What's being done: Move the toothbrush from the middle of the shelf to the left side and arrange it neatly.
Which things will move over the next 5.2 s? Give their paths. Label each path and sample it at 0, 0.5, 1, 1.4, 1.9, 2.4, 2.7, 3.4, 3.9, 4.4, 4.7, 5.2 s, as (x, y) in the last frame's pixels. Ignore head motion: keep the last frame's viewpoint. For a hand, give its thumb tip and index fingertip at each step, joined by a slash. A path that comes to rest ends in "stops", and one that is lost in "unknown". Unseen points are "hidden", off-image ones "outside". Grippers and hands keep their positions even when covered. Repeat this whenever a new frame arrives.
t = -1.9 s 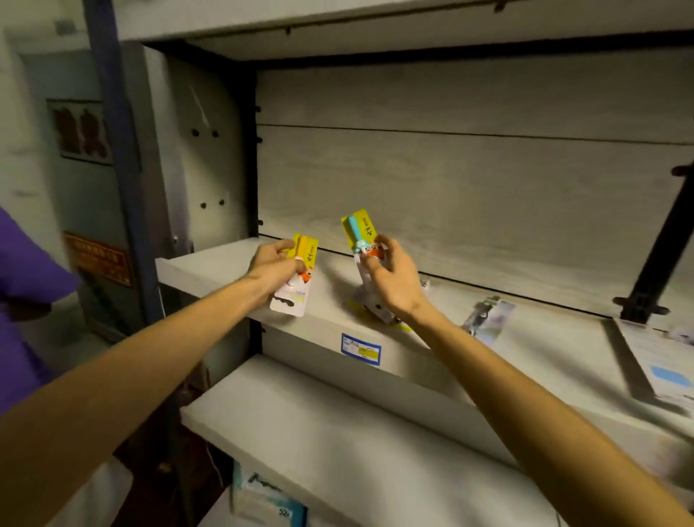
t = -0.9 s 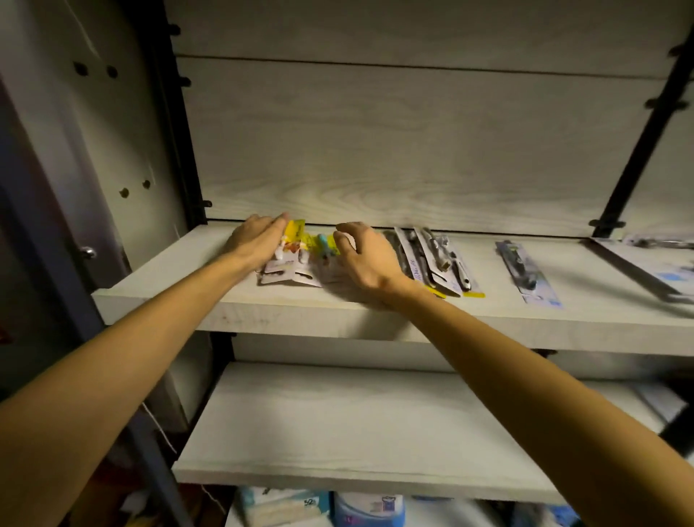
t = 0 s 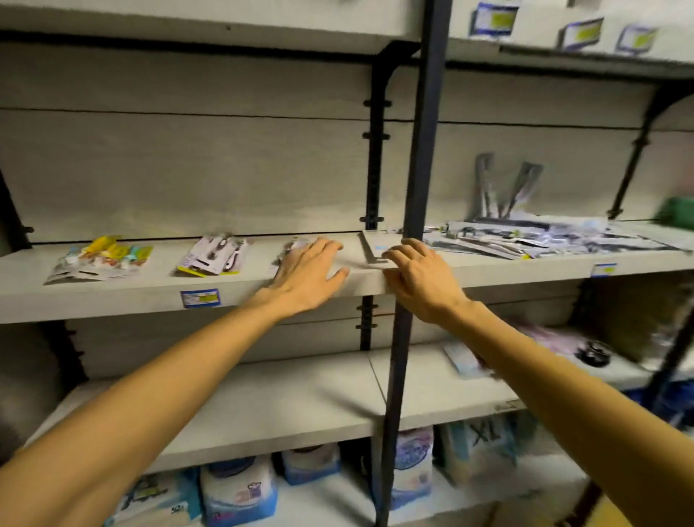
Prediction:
green Napoth toothbrush pack: (380, 246) (380, 246) (380, 246) (389, 252) (427, 227) (451, 216) (474, 207) (331, 265) (270, 252) (295, 250) stops
white Jing Pai toothbrush pack: (490, 247) (490, 247) (490, 247) (479, 238) (479, 238) (508, 196) (528, 178) (393, 219) (325, 241) (330, 234) (316, 214) (223, 239)
left hand: (347, 266)/(341, 245) (493, 277)/(488, 250) (444, 244)/(422, 229) (425, 246)/(399, 238) (423, 223)/(426, 215) (457, 223)/(434, 201) (475, 215)/(463, 199) (339, 257)/(316, 246) (280, 258)/(267, 233) (311, 250)/(300, 244) (285, 228)/(281, 233) (189, 247)/(196, 249)
right hand: (385, 273)/(384, 255) (516, 284)/(513, 267) (506, 254)/(506, 240) (484, 244)/(486, 239) (485, 245)/(485, 241) (512, 213)/(512, 205) (527, 190)/(530, 187) (401, 233)/(398, 214) (321, 238)/(325, 237) (325, 219)/(337, 224) (312, 208)/(324, 202) (216, 233)/(230, 224)

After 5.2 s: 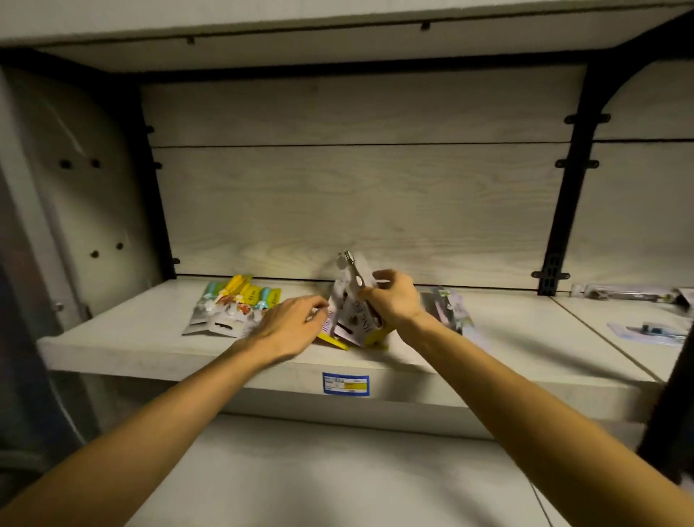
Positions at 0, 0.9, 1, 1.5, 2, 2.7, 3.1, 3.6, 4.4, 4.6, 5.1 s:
white Jing Pai toothbrush pack: (361, 296) (353, 309) stops
brown Napoth toothbrush pack: (623, 293) (623, 293) (623, 293) (623, 293) (623, 293) (627, 295) (594, 295) (591, 291) (604, 252) (616, 249) (635, 249)
left hand: (324, 306)/(329, 306) (381, 313)/(376, 299) (422, 322)/(411, 303) outside outside outside/(682, 290) (659, 292)/(644, 278) (649, 289)/(648, 277) (663, 255)/(648, 239) (683, 252)/(665, 237) outside
right hand: (357, 290)/(371, 278) (419, 320)/(427, 298) (456, 334)/(462, 304) outside outside outside outside outside outside outside outside

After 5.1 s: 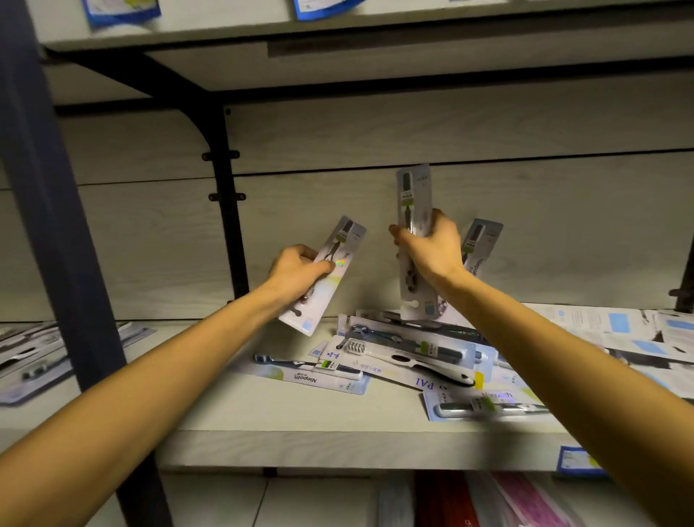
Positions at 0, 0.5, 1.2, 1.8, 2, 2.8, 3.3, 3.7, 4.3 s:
brown Napoth toothbrush pack: (324, 274) (311, 315) (278, 314) (191, 338) (120, 372) outside outside outside (121, 495)
green Napoth toothbrush pack: (415, 241) (408, 308) (360, 328) (313, 392) (249, 433) (48, 366) (53, 376) (60, 378) (60, 378)
left hand: (331, 264)/(319, 259) (317, 306)/(307, 294) (281, 323)/(270, 309) (164, 375)/(171, 367) (82, 429)/(98, 405) outside outside outside (100, 521)/(110, 493)
right hand: (394, 228)/(406, 223) (385, 311)/(389, 284) (349, 340)/(362, 293) (290, 423)/(309, 385) (226, 463)/(251, 417) (35, 366)/(84, 336) (53, 369)/(88, 347) (38, 385)/(35, 370) (256, 483)/(242, 458)

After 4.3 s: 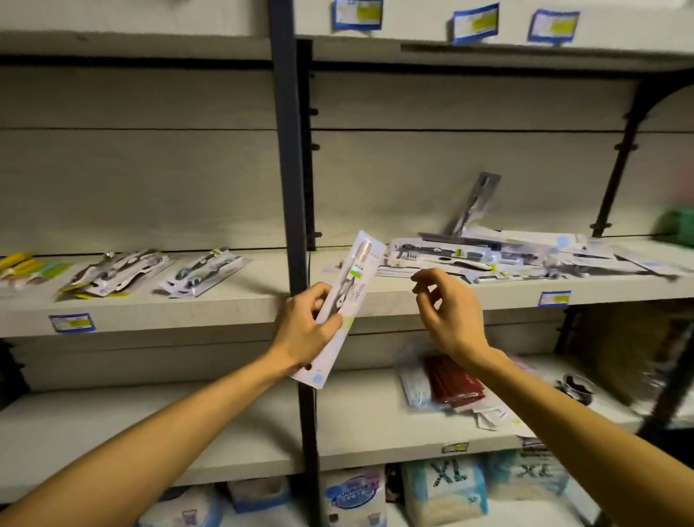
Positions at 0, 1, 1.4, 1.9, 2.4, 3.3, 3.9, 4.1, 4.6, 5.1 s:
brown Napoth toothbrush pack: (340, 308) (393, 260) (390, 265) (389, 260) (377, 267) stops
black-and-white Jing Pai toothbrush pack: (445, 260) (446, 263) (437, 263) (429, 259) (423, 251) (403, 245) (412, 248) (416, 240) (430, 201) (217, 264)
blue Napoth toothbrush pack: (385, 272) (385, 272) (385, 272) (385, 272) (342, 263) (341, 269) (353, 262) (357, 248) (375, 209) (93, 252)
left hand: (340, 315)/(339, 304) (393, 252)/(389, 242) (394, 250)/(385, 247) (404, 253)/(387, 256) (376, 249)/(364, 274) (351, 273)/(339, 256) (355, 267)/(341, 272) (358, 256)/(345, 255) (371, 246)/(339, 212) (116, 282)/(72, 261)
right hand: (421, 291)/(413, 280) (453, 263)/(458, 258) (446, 265)/(456, 253) (438, 261)/(443, 246) (426, 247)/(434, 243) (407, 245)/(413, 241) (417, 247)/(422, 244) (424, 245)/(429, 239) (426, 223)/(428, 227) (203, 280)/(219, 265)

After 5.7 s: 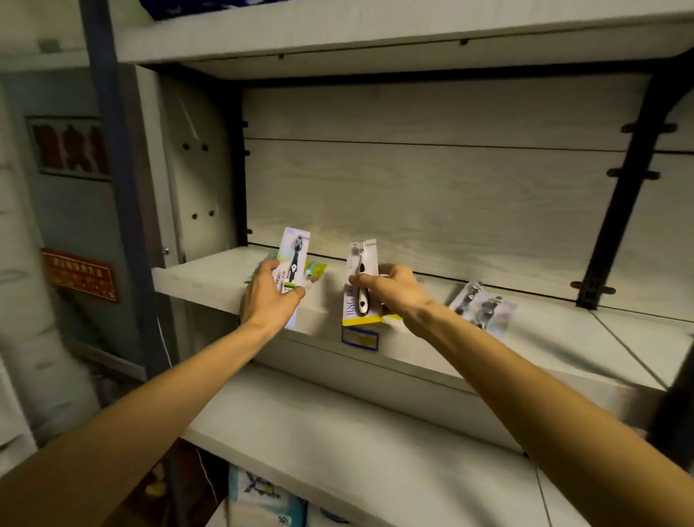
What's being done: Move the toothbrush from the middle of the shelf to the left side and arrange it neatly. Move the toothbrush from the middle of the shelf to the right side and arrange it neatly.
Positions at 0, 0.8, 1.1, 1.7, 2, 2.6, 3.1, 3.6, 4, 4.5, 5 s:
green Napoth toothbrush pack: (490, 314) (490, 314) (465, 295) (511, 318) (502, 314) (494, 311) stops
blue Napoth toothbrush pack: (291, 266) (349, 245) (393, 261) (451, 297) (450, 291) (579, 389) outside outside outside outside outside
left hand: (300, 290)/(280, 263) (346, 258)/(345, 242) (389, 265)/(389, 248) (457, 308)/(452, 289) (462, 311)/(455, 290) (640, 471)/(606, 407) outside outside outside outside outside
right hand: (353, 281)/(357, 281) (381, 261)/(391, 260) (434, 273)/(442, 266) (467, 332)/(487, 315) (492, 322)/(510, 297) outside outside outside outside outside outside

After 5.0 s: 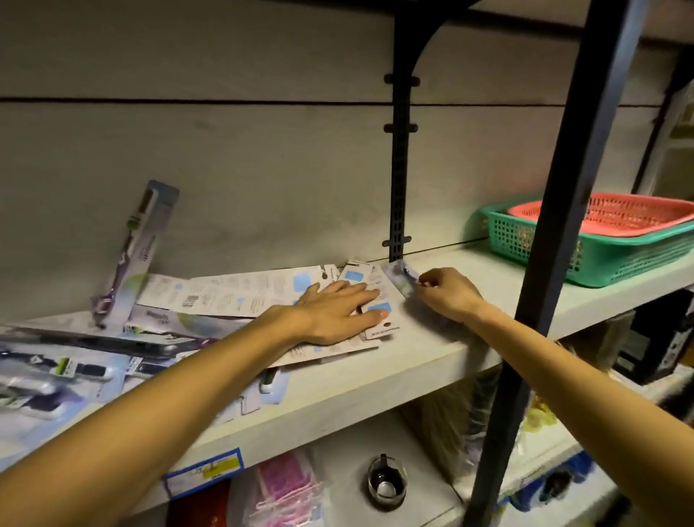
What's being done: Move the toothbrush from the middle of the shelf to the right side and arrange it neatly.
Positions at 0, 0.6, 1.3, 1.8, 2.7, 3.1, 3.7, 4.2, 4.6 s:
brown Napoth toothbrush pack: (354, 277) (318, 286) (312, 287) (308, 243) (243, 212) (33, 297) outside outside outside
brown Napoth toothbrush pack: (376, 304) (333, 317) (359, 301) (375, 268) (336, 220) (166, 280) outside outside outside
left hand: (382, 310)/(377, 289) (318, 312)/(312, 293) (318, 299)/(301, 295) (295, 248)/(298, 241) (232, 229)/(238, 219) (21, 287)/(16, 256) outside outside outside
right hand: (414, 285)/(415, 291) (327, 294)/(345, 281) (338, 306)/(361, 300) (372, 268)/(354, 262) (334, 236)/(331, 215) (161, 273)/(168, 250) outside outside outside/(35, 367)

